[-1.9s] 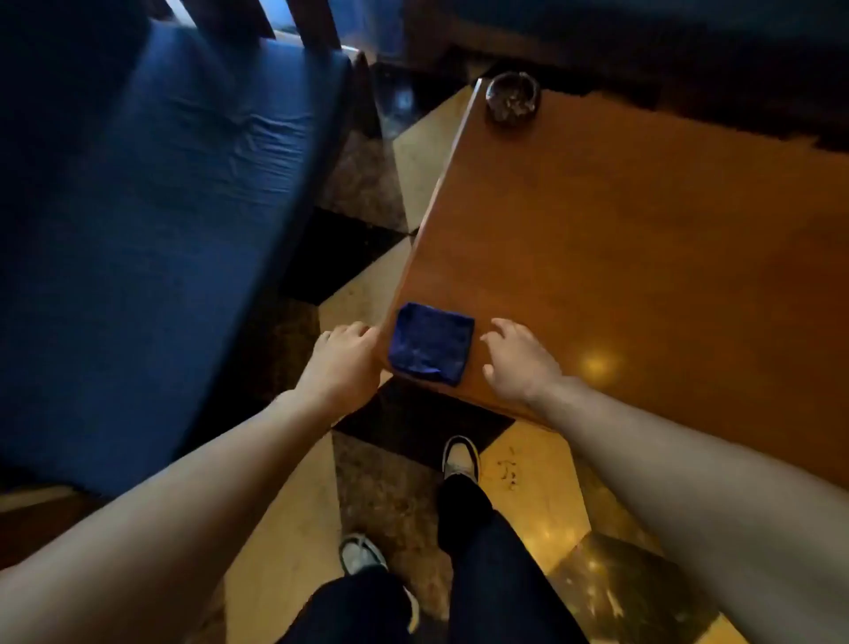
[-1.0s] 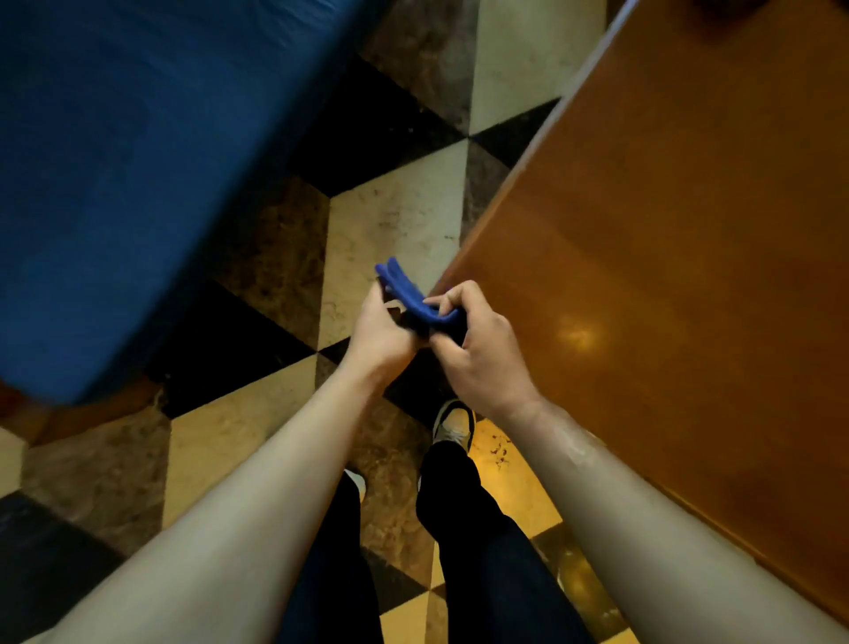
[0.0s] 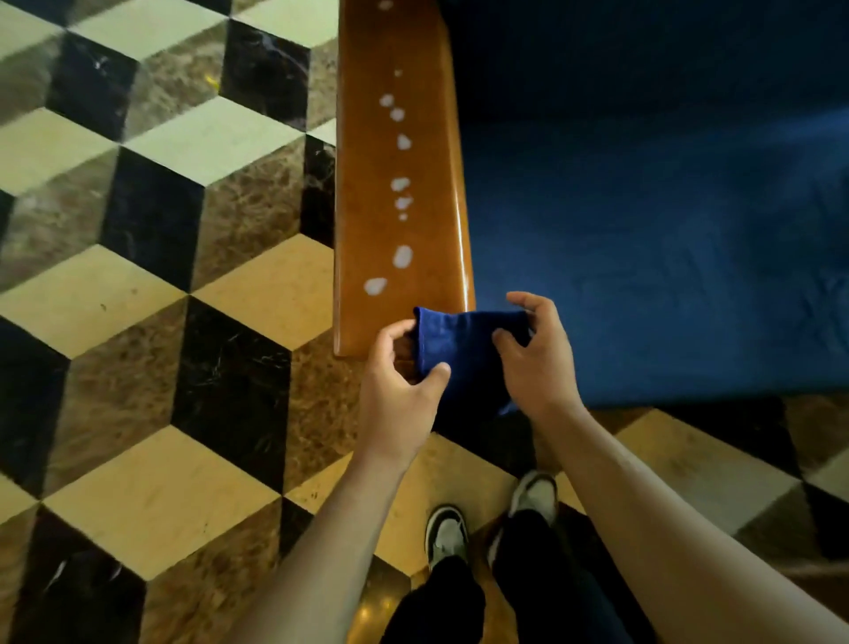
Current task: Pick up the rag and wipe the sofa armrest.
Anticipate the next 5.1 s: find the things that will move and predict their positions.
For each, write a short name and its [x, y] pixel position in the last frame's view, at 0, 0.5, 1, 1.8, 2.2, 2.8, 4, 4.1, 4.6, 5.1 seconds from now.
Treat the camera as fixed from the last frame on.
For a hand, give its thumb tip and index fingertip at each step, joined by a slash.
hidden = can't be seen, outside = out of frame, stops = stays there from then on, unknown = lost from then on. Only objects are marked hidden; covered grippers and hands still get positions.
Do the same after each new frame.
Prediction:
dark blue rag: [467, 356] [453, 300] [454, 256] [352, 297] [356, 323] [379, 240] [370, 193] [362, 158] [392, 203] [457, 124]
left hand: [446, 358]/[424, 320] [408, 305]/[402, 296] [309, 269]/[333, 292] [280, 272]/[324, 291] [298, 271]/[337, 300] [318, 228]/[344, 261] [322, 161]/[349, 194] [322, 151]/[349, 175] [333, 149]/[363, 183] [343, 109]/[366, 137]
right hand: [503, 324]/[511, 290] [437, 289]/[476, 276] [450, 237]/[457, 249] [323, 311]/[332, 270] [336, 360]/[346, 303] [336, 278]/[371, 224] [335, 219]/[351, 158] [337, 181]/[346, 123] [356, 199]/[440, 182] [446, 79]/[437, 145]

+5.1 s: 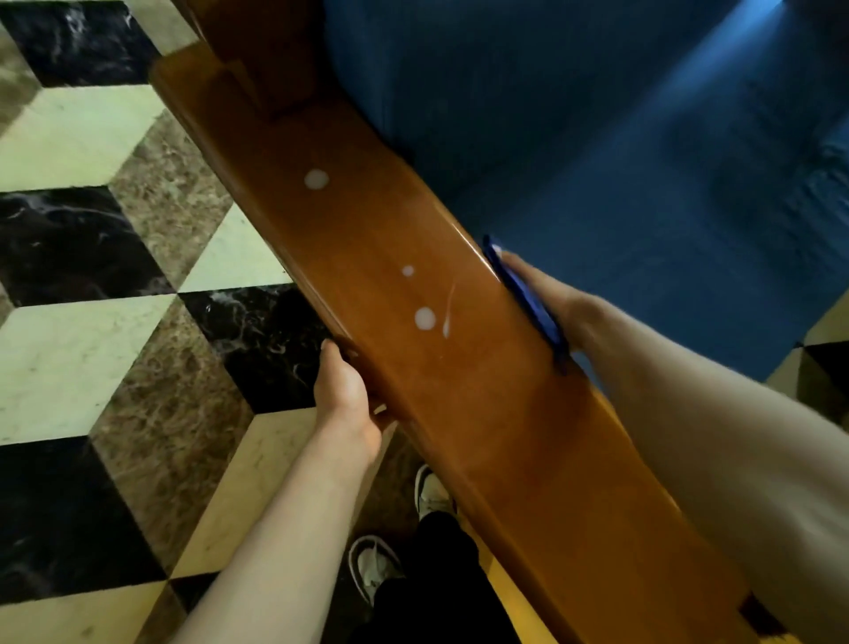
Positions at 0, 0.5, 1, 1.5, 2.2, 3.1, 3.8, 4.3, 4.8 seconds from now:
dark blue rag: [525, 303] [448, 331] [490, 264] [341, 225] [269, 183] [545, 546] [637, 466] [456, 241] [312, 165]
left hand: [328, 336]/[364, 339] [298, 310]/[334, 318] [259, 263]/[322, 281] [231, 210]/[290, 233] [177, 188]/[249, 206] [492, 521]/[531, 515] [428, 425]/[439, 425] [251, 222]/[305, 250] [160, 137]/[218, 159]
right hand: [481, 255]/[474, 313] [380, 374]/[384, 289] [468, 216]/[472, 263] [282, 238]/[333, 165] [228, 185]/[264, 138] [526, 568]/[534, 501] [604, 430]/[609, 433] [417, 194]/[444, 214] [256, 158]/[324, 123]

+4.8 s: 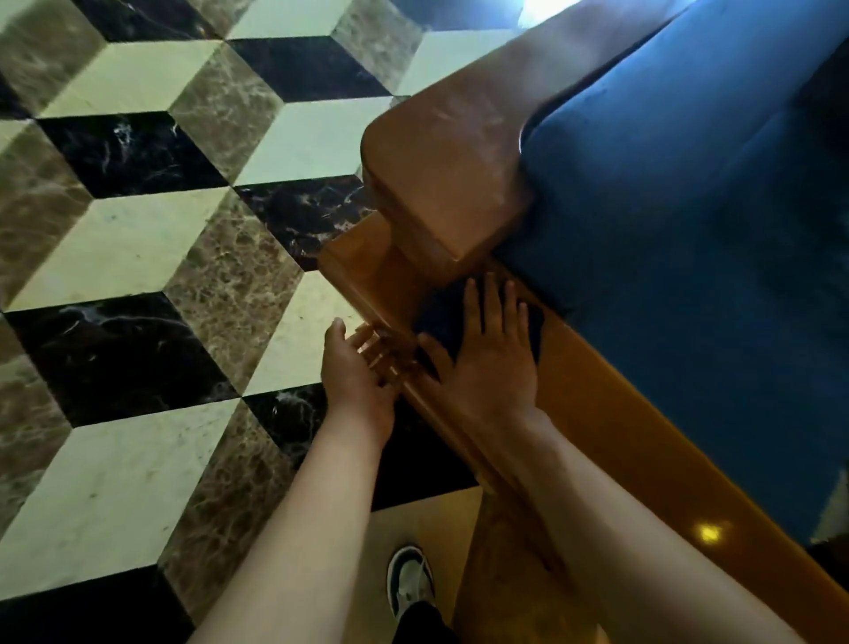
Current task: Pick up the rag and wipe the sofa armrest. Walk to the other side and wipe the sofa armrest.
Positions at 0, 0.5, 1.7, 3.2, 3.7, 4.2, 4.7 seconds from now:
dark blue rag: [478, 327] [515, 350] outside outside outside outside outside
left hand: [344, 318]/[384, 325] [352, 324]/[394, 335] outside/[285, 17] outside outside outside outside
right hand: [431, 328]/[479, 284] [477, 340]/[516, 309] outside outside outside outside outside

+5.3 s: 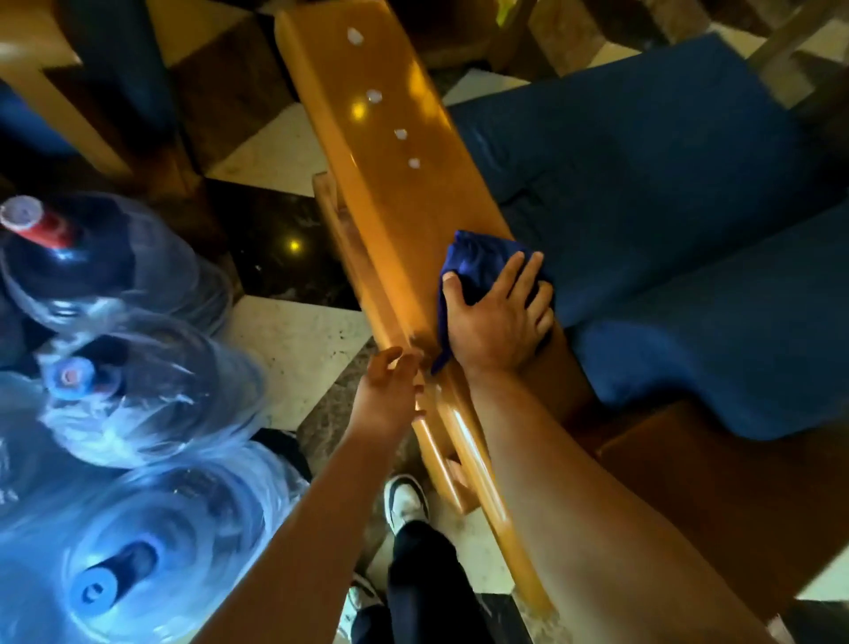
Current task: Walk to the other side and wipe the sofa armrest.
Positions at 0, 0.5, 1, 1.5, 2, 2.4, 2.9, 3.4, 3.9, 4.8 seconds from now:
dark blue rag: [486, 292] [488, 233] [526, 289] [386, 199] [466, 323] [434, 129] [415, 134] [421, 73] [290, 38] [373, 171]
left hand: [410, 351]/[416, 349] [362, 225]/[381, 249] [331, 214]/[373, 257] [323, 183]/[364, 210] [345, 222]/[380, 255] [305, 113]/[328, 151] [298, 90]/[321, 128] [281, 63]/[300, 104] [247, 81]/[296, 102] [328, 161]/[346, 195]
right hand: [449, 275]/[520, 263] [472, 195]/[477, 239] [490, 281]/[523, 318] [358, 228]/[379, 168] [402, 329]/[475, 300] [408, 84]/[442, 137] [376, 153]/[402, 121] [405, 36]/[408, 77] [255, 42]/[290, 67] [342, 213]/[348, 151]

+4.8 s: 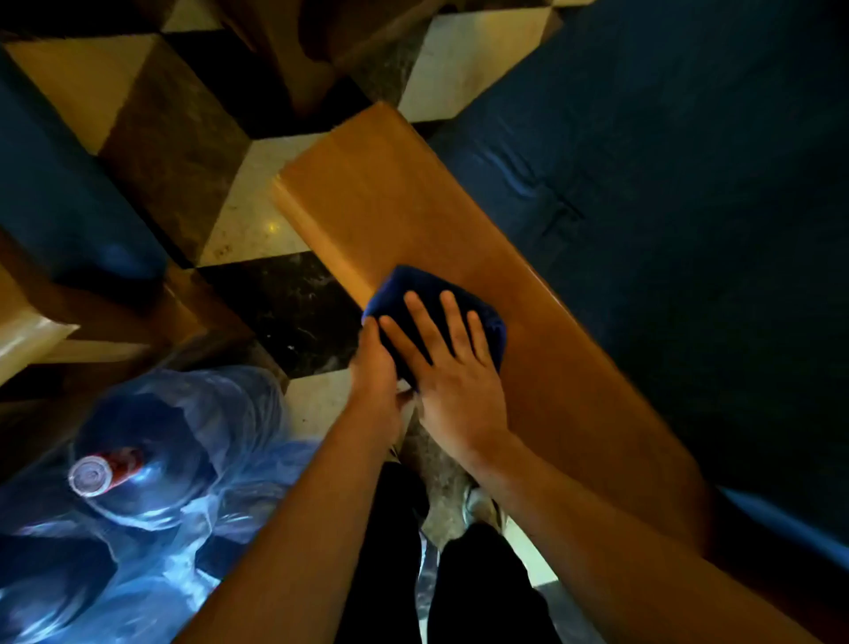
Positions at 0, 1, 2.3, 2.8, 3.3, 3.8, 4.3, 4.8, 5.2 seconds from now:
dark blue rag: [432, 329] outside outside outside outside [40, 285] outside outside outside
left hand: [376, 324]/[396, 335] outside/[645, 643] outside outside outside/[20, 392] [2, 451]/[47, 405] [2, 470]/[38, 423] outside outside
right hand: [414, 384]/[402, 323] outside/[666, 624] outside outside outside [10, 297]/[41, 235] [23, 388]/outside outside outside

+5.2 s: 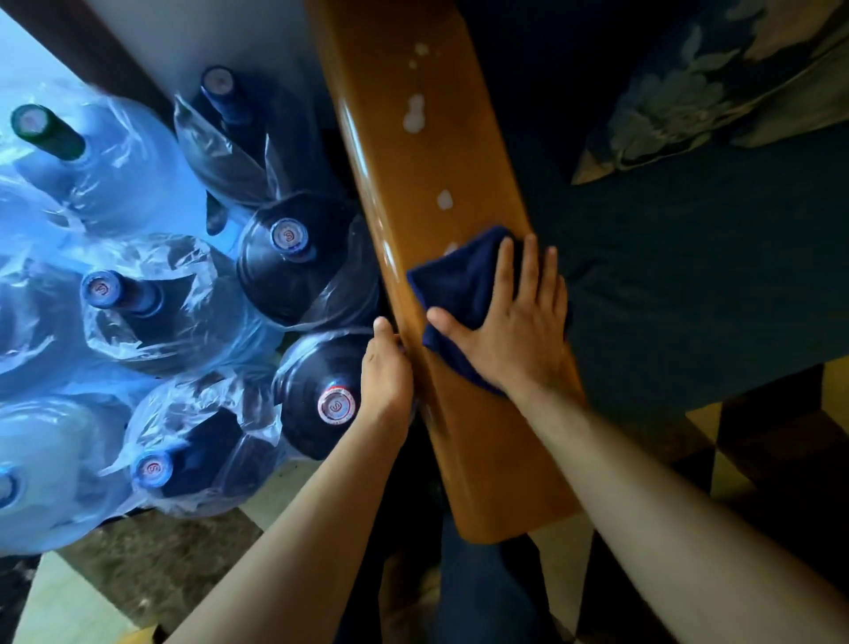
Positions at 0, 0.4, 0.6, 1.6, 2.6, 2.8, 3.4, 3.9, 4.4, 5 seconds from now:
dark blue rag: [480, 305] [522, 262] [540, 344] [412, 200] [344, 31] outside [400, 89] [478, 233] [393, 201] [571, 569]
left hand: [376, 314]/[414, 333] [362, 269]/[407, 296] [352, 279]/[410, 299] [297, 170]/[343, 175] [295, 106]/[363, 121] [282, 73]/[351, 94] [306, 161]/[370, 164] [349, 269]/[408, 276] [356, 349]/[405, 357] [543, 542]/[573, 539]
right hand: [433, 303]/[507, 242] [518, 224]/[520, 229] [508, 361]/[541, 283] [372, 211]/[341, 167] [302, 29]/outside outside [385, 115]/[345, 79] [454, 274]/[431, 224] [372, 275]/[371, 257] [548, 615]/[545, 589]

